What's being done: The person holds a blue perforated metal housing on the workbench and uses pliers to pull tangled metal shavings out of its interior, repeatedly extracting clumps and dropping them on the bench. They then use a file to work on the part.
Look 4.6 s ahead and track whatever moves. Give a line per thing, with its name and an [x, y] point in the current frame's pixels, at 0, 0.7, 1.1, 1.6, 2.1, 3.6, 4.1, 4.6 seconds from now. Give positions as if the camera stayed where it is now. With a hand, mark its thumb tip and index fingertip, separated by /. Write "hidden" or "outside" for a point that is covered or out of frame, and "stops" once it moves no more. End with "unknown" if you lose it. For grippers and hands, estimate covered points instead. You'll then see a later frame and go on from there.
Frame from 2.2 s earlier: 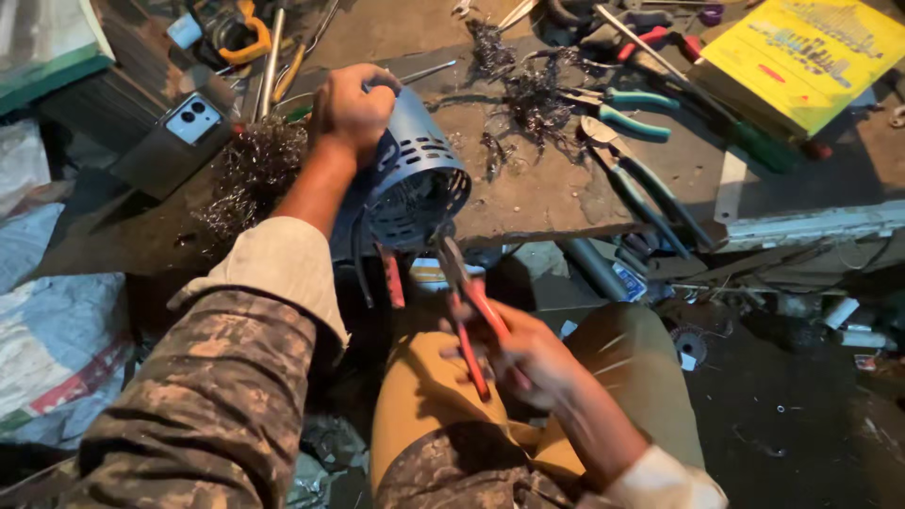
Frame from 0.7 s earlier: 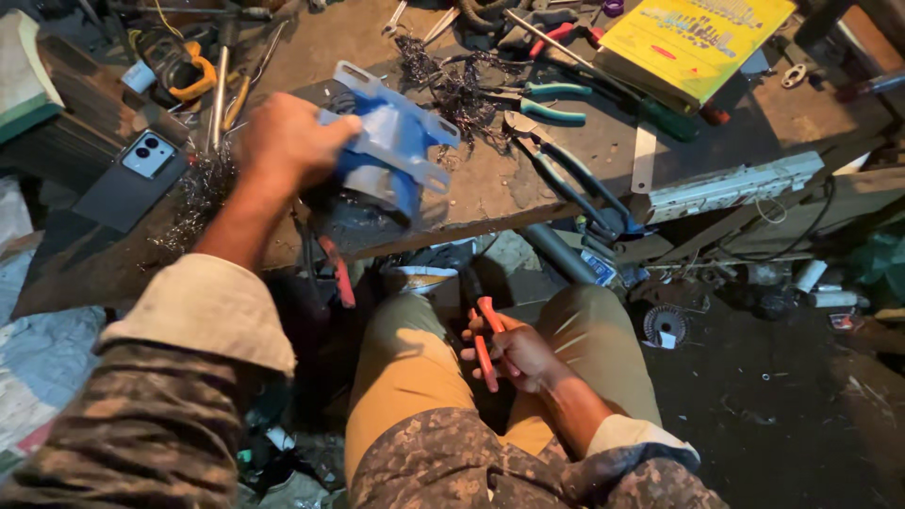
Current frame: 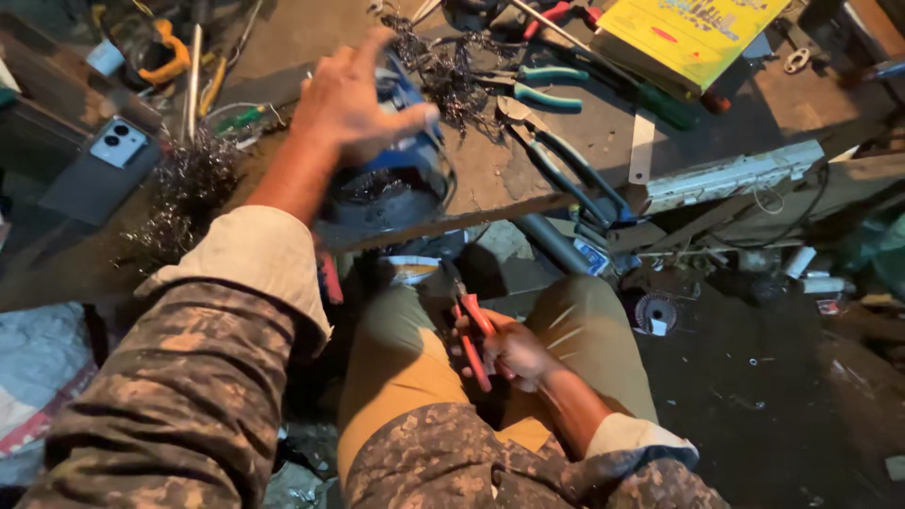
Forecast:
blue metal motor housing: [387, 158] [375, 163] [377, 162] [355, 156] [351, 152] [353, 150] [356, 147] [366, 142]
red-handled combination pliers: [470, 320] [420, 280] [428, 265] [406, 270] [409, 271] [430, 244] [419, 246] [409, 256]
left hand: [430, 117]/[389, 26] [373, 108]/[338, 63] [377, 102]/[337, 54] [353, 122]/[301, 50] [342, 115]/[306, 63] [359, 106]/[316, 45] [374, 118]/[331, 44] [378, 115]/[345, 44]
right hand: [489, 356]/[458, 314] [455, 313]/[415, 270] [442, 292]/[421, 271] [416, 309]/[399, 269] [432, 312]/[416, 265] [445, 277]/[429, 268] [431, 291]/[422, 267] [413, 296]/[407, 263]

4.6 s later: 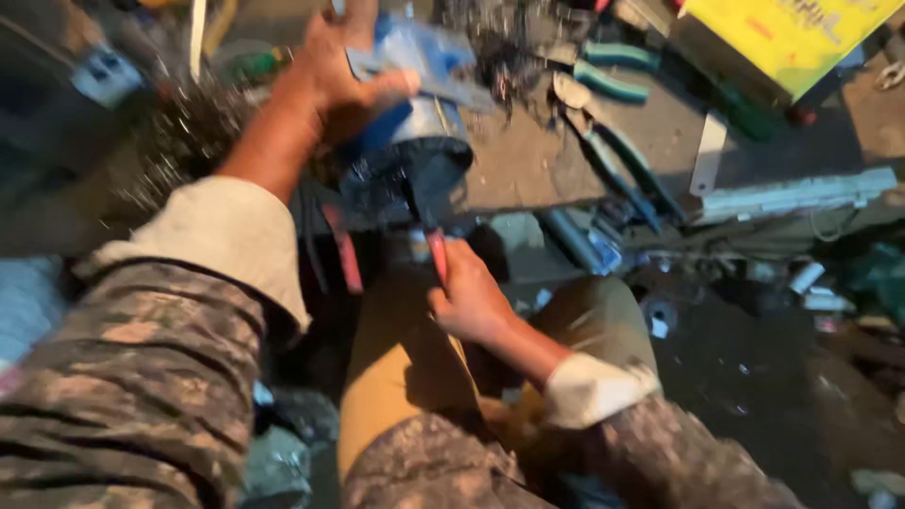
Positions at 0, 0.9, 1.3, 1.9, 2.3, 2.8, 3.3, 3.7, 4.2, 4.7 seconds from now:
blue metal motor housing: [406, 113] [403, 116] [406, 118] [404, 116] [402, 114] [400, 111] [392, 116] [377, 123] [369, 122] [365, 123]
red-handled combination pliers: [434, 243] [448, 229] [442, 243] [440, 251] [442, 253] [432, 248] [407, 272] [474, 294] [510, 288] [442, 192]
left hand: [424, 84]/outside [426, 66]/outside [414, 80]/outside [412, 73]/outside [399, 71]/outside [400, 71]/outside [395, 67]/outside [352, 88]/outside outside [381, 63]/[327, 11]
right hand: [434, 287]/[431, 251] [457, 272]/[445, 233] [450, 283]/[458, 240] [450, 287]/[443, 244] [468, 302]/[426, 254] [442, 304]/[419, 257] [423, 303]/[432, 284] [485, 354]/[472, 300] [513, 336]/[493, 307] [461, 269]/[445, 247]

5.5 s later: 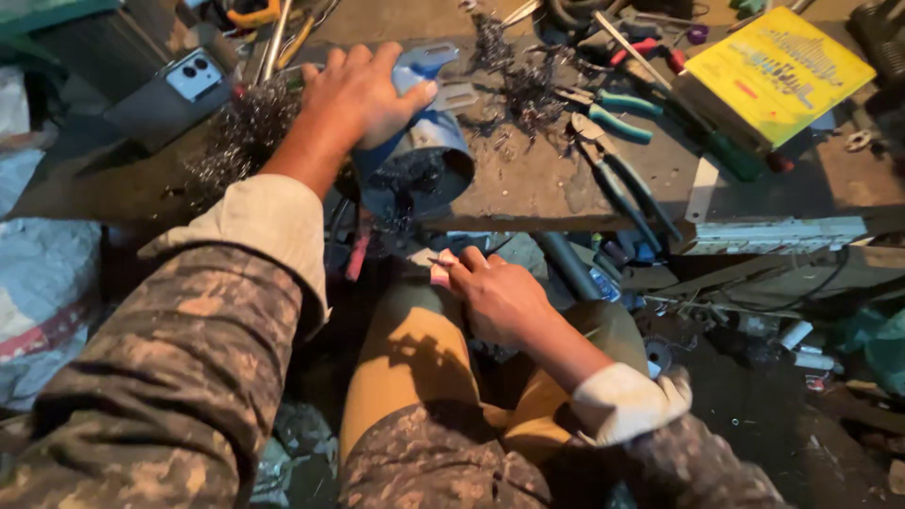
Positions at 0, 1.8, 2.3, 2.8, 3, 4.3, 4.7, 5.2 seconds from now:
blue metal motor housing: [410, 137] hidden [422, 138] [425, 129] [426, 137] [414, 130] [424, 138] [431, 137]
red-handled combination pliers: [440, 269] [516, 313] [520, 311] [521, 312] [519, 312] [517, 315] [516, 317] [560, 285]
right hand: [471, 300]/[455, 259] [508, 347]/[505, 334] [511, 344]/[507, 331] [513, 348]/[507, 333] [510, 347]/[505, 333] [513, 345]/[501, 324] [508, 350]/[497, 328] [549, 267]/[546, 275]

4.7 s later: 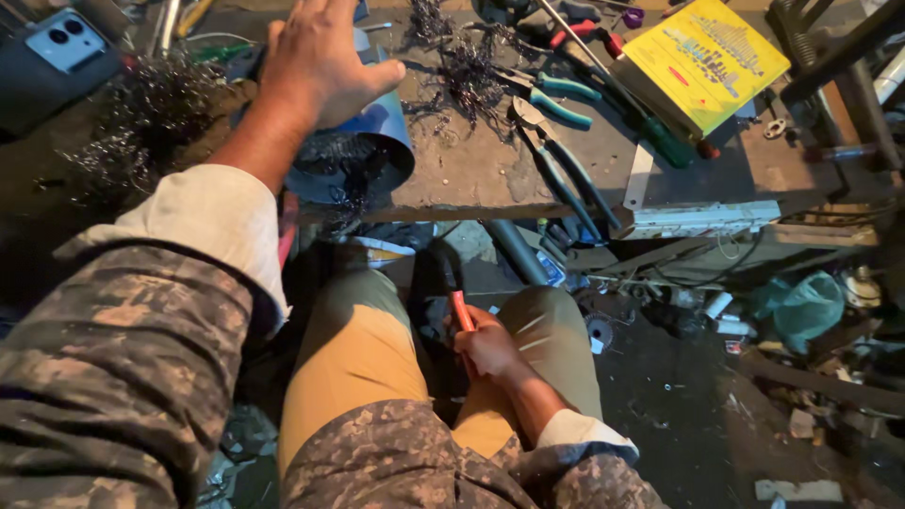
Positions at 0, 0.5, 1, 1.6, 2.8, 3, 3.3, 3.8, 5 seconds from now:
red-handled combination pliers: [461, 308] [503, 275] [493, 245] [484, 308] [462, 283] [444, 295] [382, 270] [432, 288] [424, 309]
right hand: [454, 342]/[443, 319] [492, 257]/[489, 264] [490, 217]/[484, 222] [462, 319]/[462, 325] [474, 326]/[449, 288] [463, 343]/[429, 298] [411, 314]/[362, 271] [455, 345]/[424, 292] [460, 356]/[418, 324]

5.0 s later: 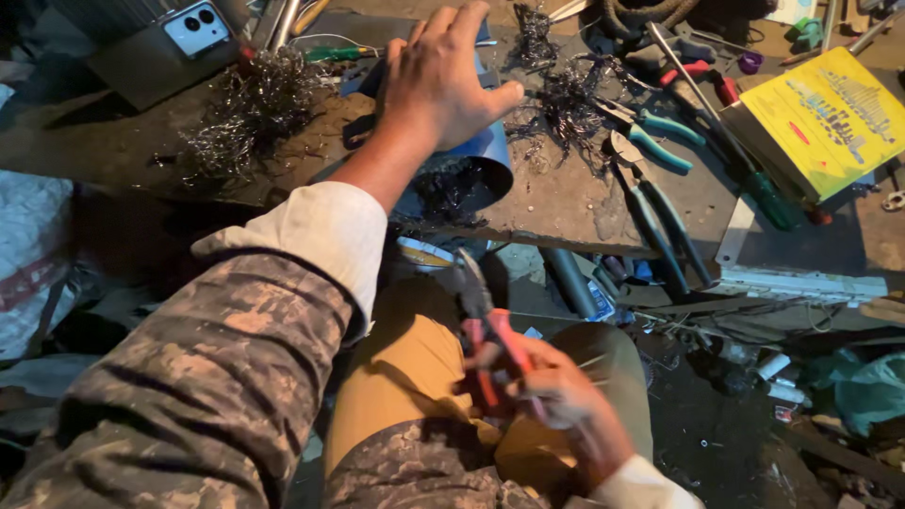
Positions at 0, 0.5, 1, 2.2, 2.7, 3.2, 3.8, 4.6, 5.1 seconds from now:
red-handled combination pliers: [486, 334] [463, 274] [502, 239] [452, 267] [465, 276] [458, 253] [448, 255] [461, 262] [457, 248]
left hand: [511, 91]/[483, 0] [507, 91]/outside [514, 89]/[479, 20] unknown
right hand: [519, 390]/[478, 347] [504, 299]/[474, 265] [516, 281]/[520, 266] [465, 308]/[441, 261] [498, 327]/[456, 286] [495, 286]/[444, 248] [469, 283]/[438, 247] [487, 307]/[435, 256] [493, 287]/[446, 245]

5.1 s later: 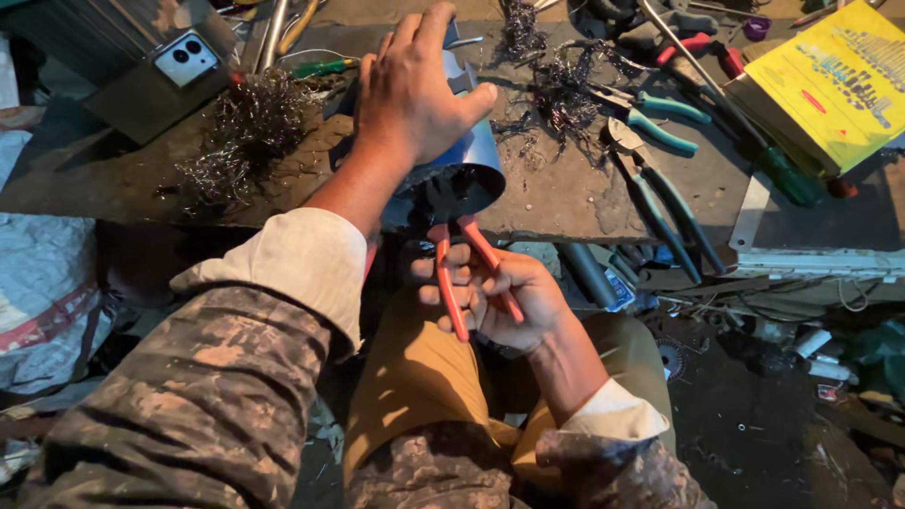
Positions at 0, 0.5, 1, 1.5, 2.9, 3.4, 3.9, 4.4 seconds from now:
red-handled combination pliers: [457, 252] [437, 253] [446, 254] [446, 257] [419, 239] [456, 252] [491, 223] [456, 223]
left hand: [485, 93]/[448, 0] [482, 92]/[448, 8] [489, 94]/[454, 15] [488, 95]/[451, 8] [474, 85]/[446, 5] [480, 87]/[444, 7] [490, 90]/[454, 9] [503, 90]/[472, 22]
right hand: [496, 288]/[446, 250] [431, 301]/[424, 278] [470, 291]/[432, 243] [480, 299]/[424, 253] [416, 283]/[427, 263] [473, 298]/[446, 249] [503, 239]/[473, 221] [475, 274]/[468, 233]

